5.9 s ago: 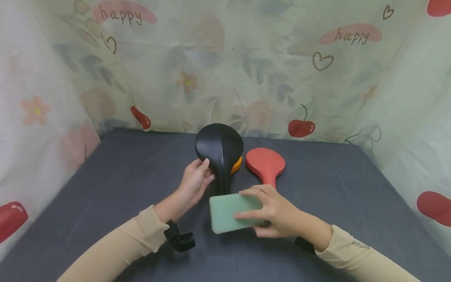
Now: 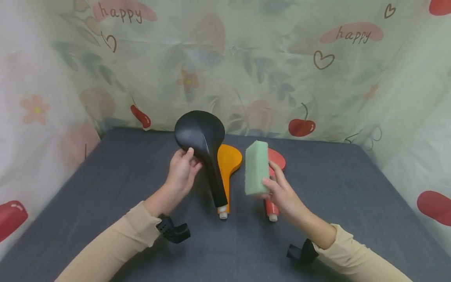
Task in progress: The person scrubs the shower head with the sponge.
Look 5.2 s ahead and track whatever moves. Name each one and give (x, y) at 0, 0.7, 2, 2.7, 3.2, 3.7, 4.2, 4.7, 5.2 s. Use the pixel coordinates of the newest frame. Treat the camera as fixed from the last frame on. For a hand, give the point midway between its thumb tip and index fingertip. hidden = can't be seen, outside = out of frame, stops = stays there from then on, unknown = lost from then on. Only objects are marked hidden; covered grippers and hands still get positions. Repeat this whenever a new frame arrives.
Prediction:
black shower head: (204, 146) (189, 157) (179, 168) stops
orange shower head: (225, 169) (225, 169) (225, 169) (225, 169) (225, 169) (223, 170) (224, 171) (226, 166) (232, 161)
green sponge: (257, 168) (280, 158) (287, 158) (289, 160) (287, 160) (287, 160) (284, 161) (279, 161) (263, 153)
left hand: (194, 146) (177, 154) (172, 161) (168, 157) (205, 165) (221, 178) (226, 181) (228, 181) (233, 182)
right hand: (262, 167) (280, 157) (287, 159) (289, 160) (288, 160) (288, 160) (285, 161) (280, 161) (263, 162)

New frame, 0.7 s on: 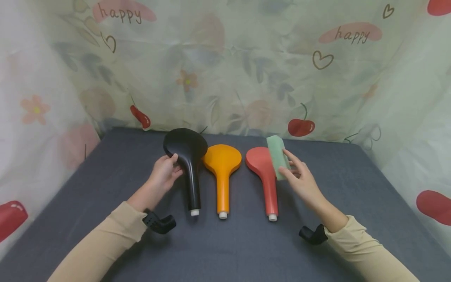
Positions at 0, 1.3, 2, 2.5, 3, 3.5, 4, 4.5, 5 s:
black shower head: (188, 157) (179, 168) stops
orange shower head: (223, 171) (223, 171) (223, 171) (223, 171) (222, 171) (223, 171) (225, 166) (231, 162) (237, 151)
green sponge: (279, 157) (286, 158) (288, 160) (287, 159) (286, 160) (283, 161) (279, 160) (262, 153) (234, 174)
left hand: (177, 154) (172, 161) (168, 157) (204, 165) (220, 178) (226, 181) (228, 181) (233, 182) (236, 185)
right hand: (280, 157) (287, 158) (288, 159) (287, 160) (287, 159) (284, 161) (279, 161) (263, 162) (239, 184)

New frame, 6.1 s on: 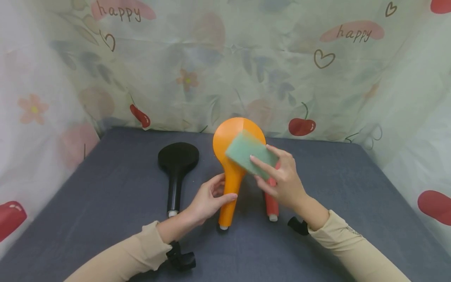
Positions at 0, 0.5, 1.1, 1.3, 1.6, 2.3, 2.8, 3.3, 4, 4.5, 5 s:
orange shower head: (233, 164) (238, 162) (242, 166) (242, 167) (245, 147) (241, 168) (236, 168) (236, 170) (236, 167) (240, 166) (239, 164)
green sponge: (251, 155) (260, 142) (263, 127) (250, 131) (225, 164) (243, 139) (247, 157) (251, 158) (253, 154) (269, 132) (270, 133)
right hand: (253, 167) (258, 152) (261, 136) (248, 143) (229, 171) (243, 150) (249, 167) (256, 169) (256, 165) (271, 140) (273, 138)

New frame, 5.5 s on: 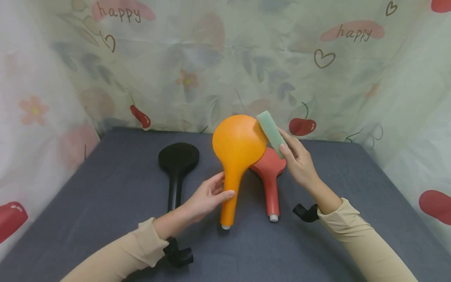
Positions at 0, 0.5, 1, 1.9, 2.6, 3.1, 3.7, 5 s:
orange shower head: (236, 159) (242, 158) (243, 158) (247, 162) (244, 165) (241, 168) (239, 171) (232, 161)
green sponge: (272, 134) (270, 118) (276, 121) (265, 122) (254, 128) (248, 133) (243, 140) (254, 151)
right hand: (278, 137) (278, 121) (285, 122) (270, 125) (254, 135) (246, 143) (240, 150) (256, 163)

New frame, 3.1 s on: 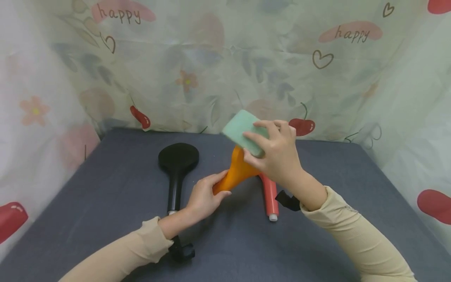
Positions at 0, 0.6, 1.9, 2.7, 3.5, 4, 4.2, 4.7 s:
orange shower head: (240, 168) (238, 171) (231, 161) (234, 166) (235, 178) (237, 182) stops
green sponge: (247, 133) (242, 140) (253, 151) (254, 153) (241, 160) (236, 164) (234, 165) (231, 167)
left hand: (230, 180) (231, 181) (231, 177) (237, 185) (242, 191) (239, 191) (238, 190) (240, 186)
right hand: (245, 142) (239, 150) (255, 163) (256, 165) (246, 172) (239, 176) (237, 176) (234, 177)

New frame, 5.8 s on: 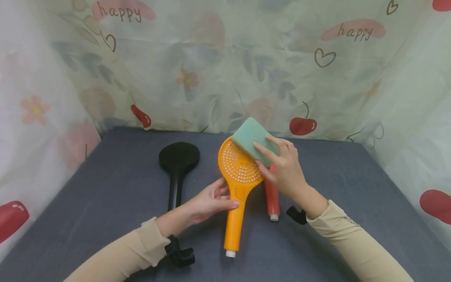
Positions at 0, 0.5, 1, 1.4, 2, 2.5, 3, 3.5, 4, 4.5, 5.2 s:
orange shower head: (240, 179) (237, 179) (235, 176) (234, 172) (234, 172) (233, 173) (231, 173) (228, 170) stops
green sponge: (256, 142) (247, 164) (251, 162) (261, 157) (250, 172) (248, 175) (242, 200) (239, 208) (246, 181) (240, 202) (239, 205)
left hand: (238, 186) (235, 185) (234, 182) (232, 179) (229, 171) (226, 167) (222, 165) (219, 163) stops
right hand: (254, 155) (249, 173) (252, 173) (261, 171) (251, 183) (251, 186) (248, 206) (246, 213) (250, 193) (246, 211) (245, 216)

